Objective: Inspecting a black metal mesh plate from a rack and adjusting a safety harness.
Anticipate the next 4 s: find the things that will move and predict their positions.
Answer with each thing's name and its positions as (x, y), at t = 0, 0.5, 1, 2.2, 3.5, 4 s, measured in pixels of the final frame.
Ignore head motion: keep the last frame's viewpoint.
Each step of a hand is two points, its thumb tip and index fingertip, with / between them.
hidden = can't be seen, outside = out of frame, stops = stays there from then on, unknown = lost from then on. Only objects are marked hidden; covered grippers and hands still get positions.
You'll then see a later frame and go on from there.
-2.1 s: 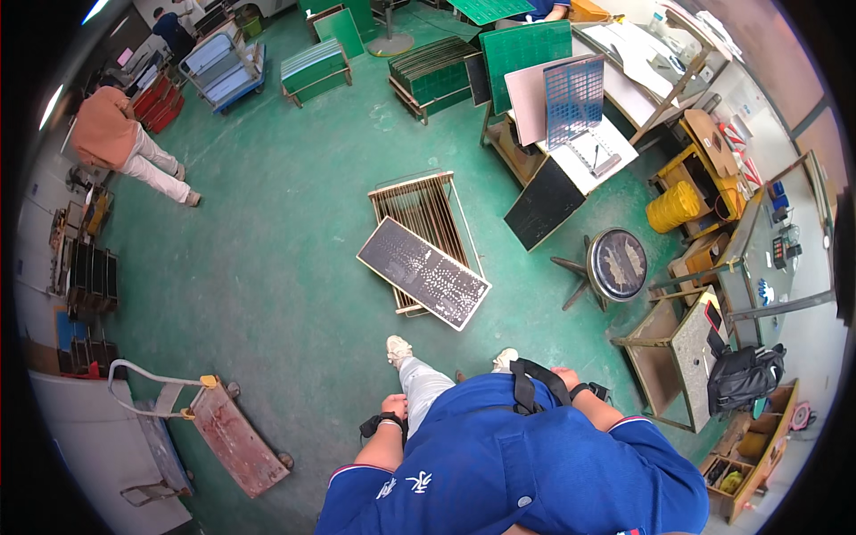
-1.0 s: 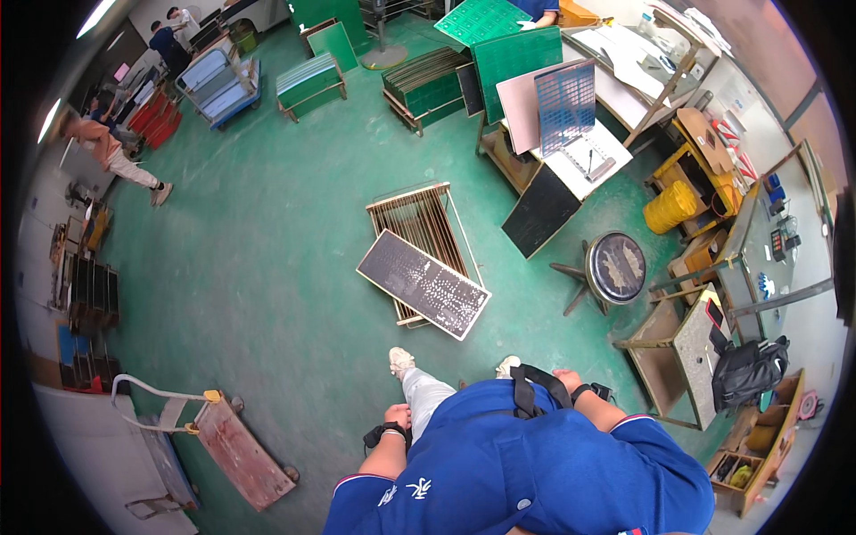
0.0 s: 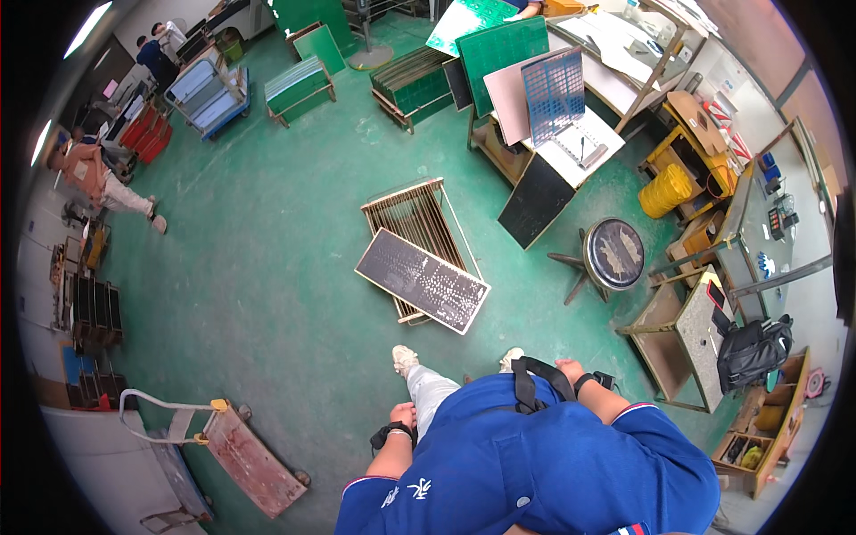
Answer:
right hand: (555, 362)/(555, 364) (557, 362)/(554, 362) (555, 361)/(554, 362) (556, 354)/(554, 356) (548, 352)/(552, 351) (546, 347)/(549, 348)

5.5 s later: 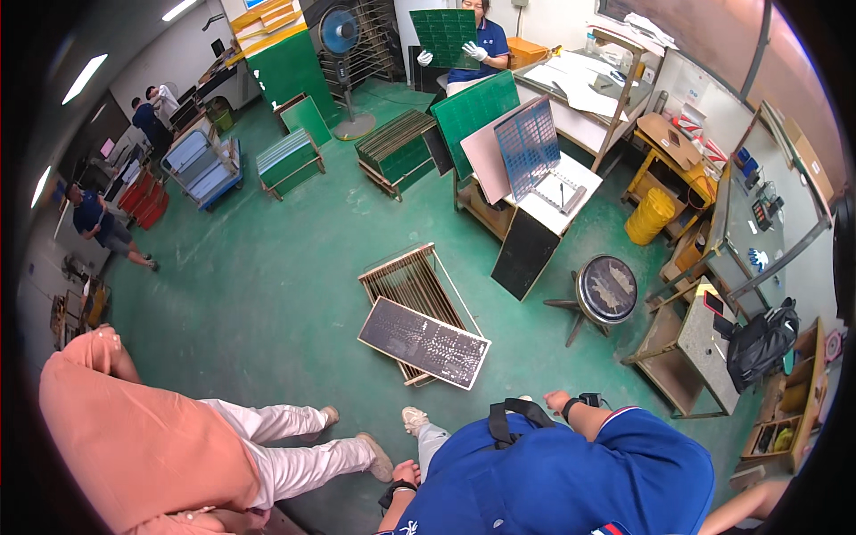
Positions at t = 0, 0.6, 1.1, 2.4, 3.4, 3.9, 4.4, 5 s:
left hand: (409, 464)/(411, 461) (410, 467)/(413, 461) (406, 470)/(409, 466) (395, 471)/(399, 468) (402, 455)/(407, 451) (399, 448)/(404, 442) stops
right hand: (543, 397)/(543, 400) (554, 401)/(551, 401) (577, 398)/(573, 395) (575, 400)/(571, 397) (566, 394)/(563, 396) stops

